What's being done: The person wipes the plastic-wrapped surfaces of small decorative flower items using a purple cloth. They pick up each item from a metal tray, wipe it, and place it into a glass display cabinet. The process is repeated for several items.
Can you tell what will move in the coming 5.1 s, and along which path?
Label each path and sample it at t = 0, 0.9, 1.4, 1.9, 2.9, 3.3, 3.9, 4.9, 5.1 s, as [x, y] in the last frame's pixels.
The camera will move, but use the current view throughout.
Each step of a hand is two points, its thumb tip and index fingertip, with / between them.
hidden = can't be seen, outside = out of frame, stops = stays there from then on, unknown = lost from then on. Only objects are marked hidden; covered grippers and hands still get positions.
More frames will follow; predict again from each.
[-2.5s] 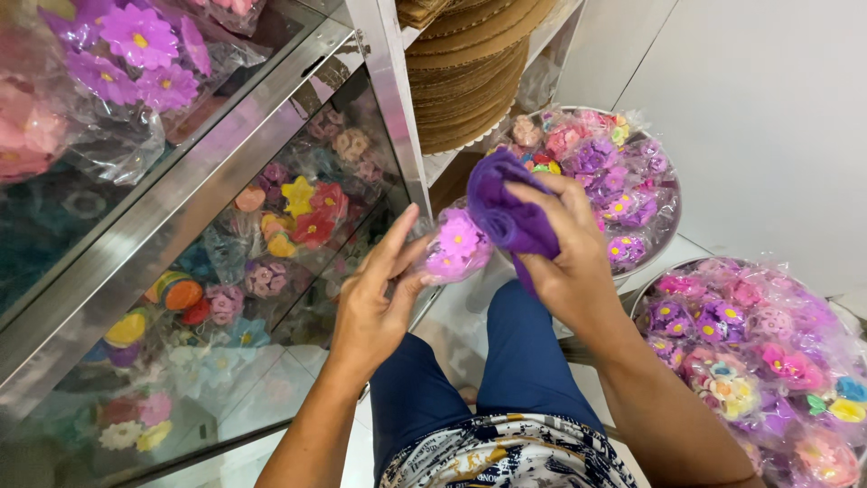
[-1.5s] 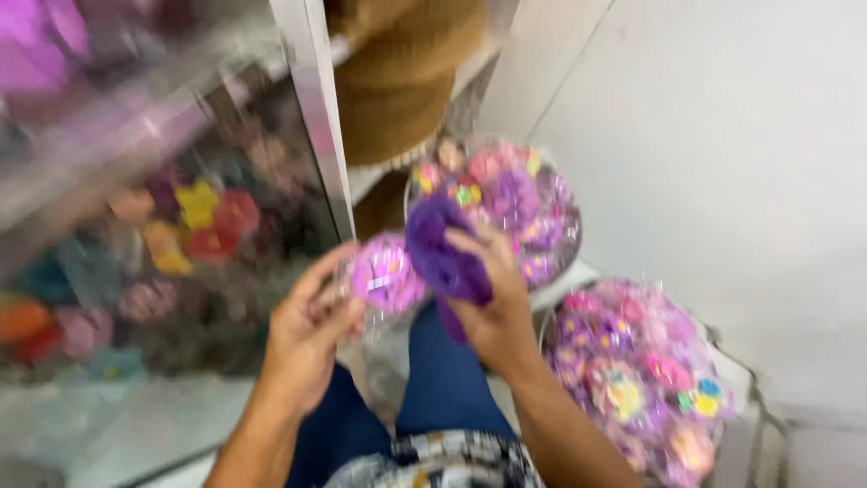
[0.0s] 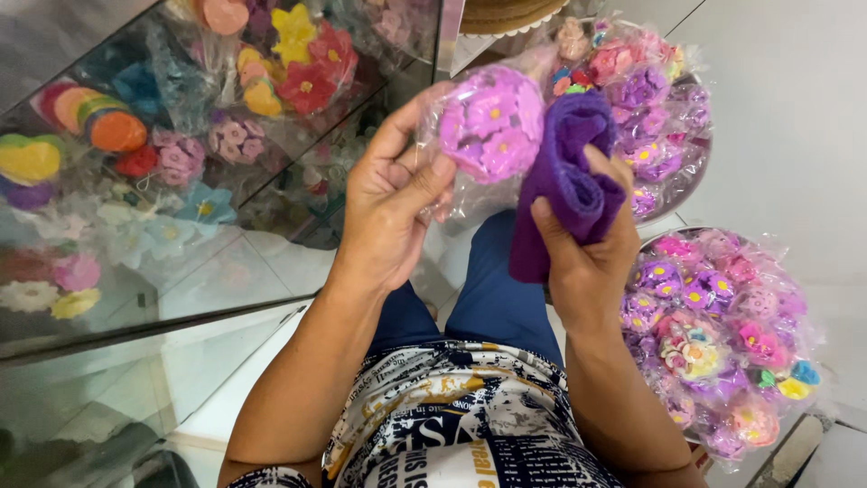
purple cloth: [569, 183] [555, 175] [545, 161] [587, 154] [674, 84] [545, 130] [632, 79] [660, 55] outside
large wrapped pink-purple flower ball: [489, 125] [493, 106] [499, 68] [543, 52] [561, 58] [525, 15] [536, 59] outside outside
left hand: [453, 160]/[440, 93] [461, 145]/[439, 80] [468, 120]/[443, 44] [505, 113]/[479, 30] [523, 115]/[505, 29] [495, 94]/[475, 4] [504, 109]/[482, 21] [514, 71]/outside [467, 34]/outside
right hand: [540, 203]/[584, 156] [530, 200]/[569, 153] [523, 185]/[564, 132] [560, 177]/[611, 123] [633, 117]/[721, 42] [542, 158]/[558, 94] [602, 117]/[670, 43] [614, 87]/outside [611, 10]/outside

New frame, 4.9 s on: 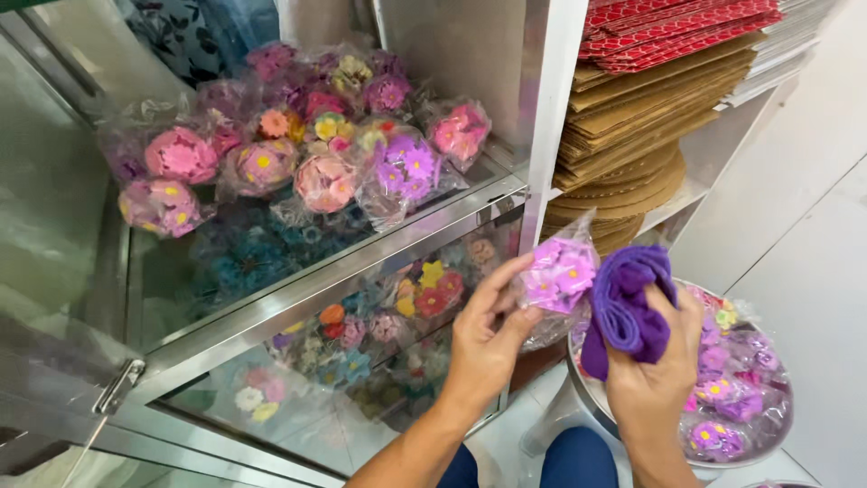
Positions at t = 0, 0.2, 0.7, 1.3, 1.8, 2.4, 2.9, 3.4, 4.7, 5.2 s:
purple cloth: [629, 306] [611, 269] [446, 250] [445, 251] [509, 281] [758, 322] outside [856, 465] [649, 224] [602, 263]
large wrapped pink-purple flower ball: [559, 274] [533, 261] [375, 196] [346, 203] [310, 200] hidden hidden hidden [324, 201] [324, 201]
small wrapped pink-purple flower ball: [695, 330] [695, 330] [695, 330] [695, 330] [695, 330] [695, 330] [695, 330] [699, 331] [580, 199] [554, 224]
left hand: [540, 307]/[529, 258] [510, 293]/[498, 244] [358, 237]/[318, 178] [313, 233]/[313, 192] [307, 215]/[292, 239] [460, 260]/[459, 247] [661, 348]/[706, 315] [686, 345]/[707, 335] [602, 238]/[596, 160] [569, 260]/[565, 186]
right hand: [608, 320]/[642, 280] [585, 286]/[622, 240] [456, 278]/[440, 227] [470, 291]/[446, 230] [519, 310]/[521, 264] [711, 332]/[762, 296] [860, 397]/outside [842, 455]/[858, 457] [629, 248]/[658, 197] [603, 296]/[614, 240]

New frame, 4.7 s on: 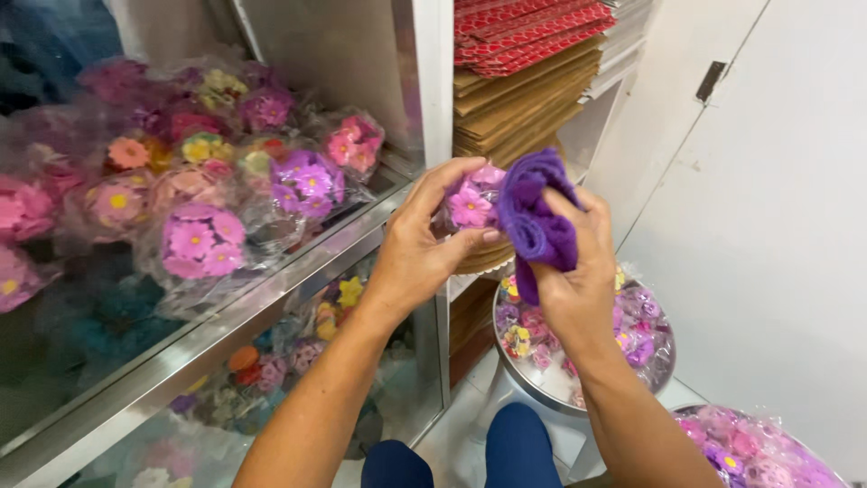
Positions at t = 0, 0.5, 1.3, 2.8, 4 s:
purple cloth: [538, 217] [503, 259] [487, 265] [521, 256] [490, 373]
small wrapped pink-purple flower ball: [474, 202] [454, 229] [443, 249] [462, 253] [460, 384]
left hand: [500, 236]/[482, 163] [474, 262]/[457, 191] [474, 272]/[456, 203] [483, 284]/[461, 216] [480, 400]/[462, 354]
right hand: [525, 240]/[540, 192] [509, 290]/[509, 237] [502, 292]/[491, 244] [514, 283]/[526, 236] [497, 394]/[491, 360]

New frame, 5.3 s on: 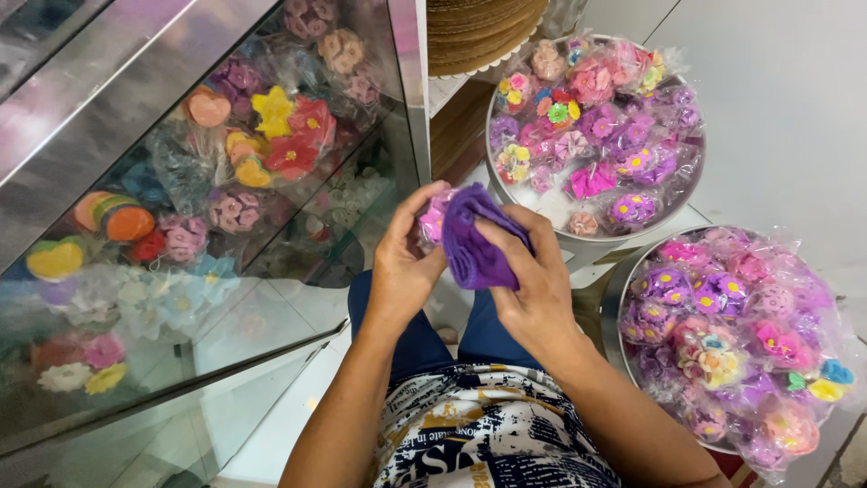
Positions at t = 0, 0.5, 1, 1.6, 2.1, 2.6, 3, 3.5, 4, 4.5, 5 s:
purple cloth: [478, 240] [508, 207] [491, 241] [514, 215] [536, 131] [522, 148] [528, 143] [587, 131] [608, 161] [597, 167] [567, 175]
small wrapped pink-purple flower ball: [436, 217] [456, 228] [435, 220] [454, 234] [455, 141] [454, 122] [458, 127] [504, 132] [548, 137] [536, 154] [507, 155]
left hand: [464, 238]/[436, 185] [474, 251]/[447, 192] [471, 247]/[423, 177] [477, 256]/[451, 198] [487, 175]/[457, 97] [481, 147]/[483, 75] [482, 152]/[479, 51] [507, 158]/[515, 61] [561, 159]/[583, 76] [547, 172]/[566, 113] [519, 184]/[509, 104]
right hand: [490, 258]/[477, 222] [501, 234]/[505, 187] [489, 265]/[494, 222] [498, 235]/[510, 190] [517, 162]/[542, 95] [521, 181]/[529, 119] [530, 183]/[536, 115] [569, 167]/[598, 98] [592, 191]/[626, 136] [579, 195]/[607, 135] [556, 199]/[578, 147]

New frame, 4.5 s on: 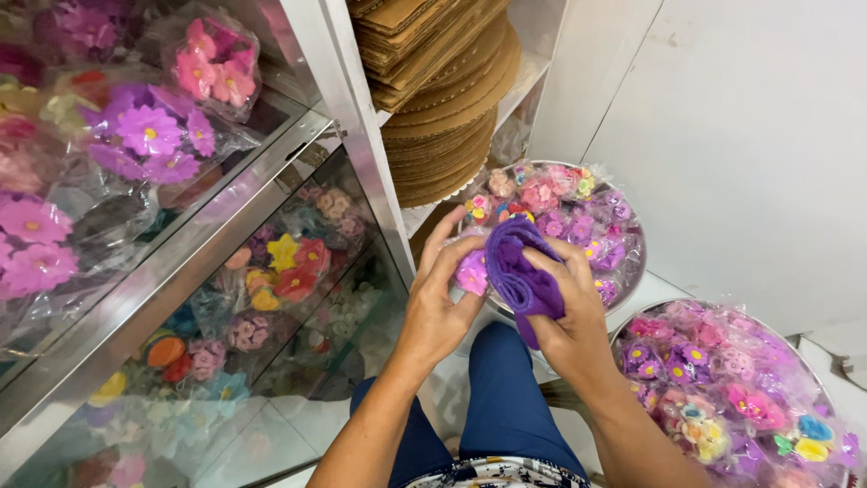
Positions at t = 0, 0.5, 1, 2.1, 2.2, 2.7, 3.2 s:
purple cloth: [522, 272] [508, 279] [511, 284] [598, 272] [607, 278] [584, 273] [592, 260]
small wrapped pink-purple flower ball: [473, 268] [458, 269] [470, 283] [569, 263] [575, 269] [558, 275] [562, 272]
left hand: [486, 279]/[485, 239] [472, 290]/[452, 235] [468, 302]/[470, 252] [566, 280]/[586, 240] [565, 285]/[585, 246] [554, 286]/[574, 249] [555, 291]/[564, 248]
right hand: [515, 294]/[521, 250] [505, 298]/[511, 258] [498, 301]/[507, 262] [591, 290]/[602, 257] [593, 292]/[604, 263] [579, 291]/[588, 258] [579, 279]/[593, 246]

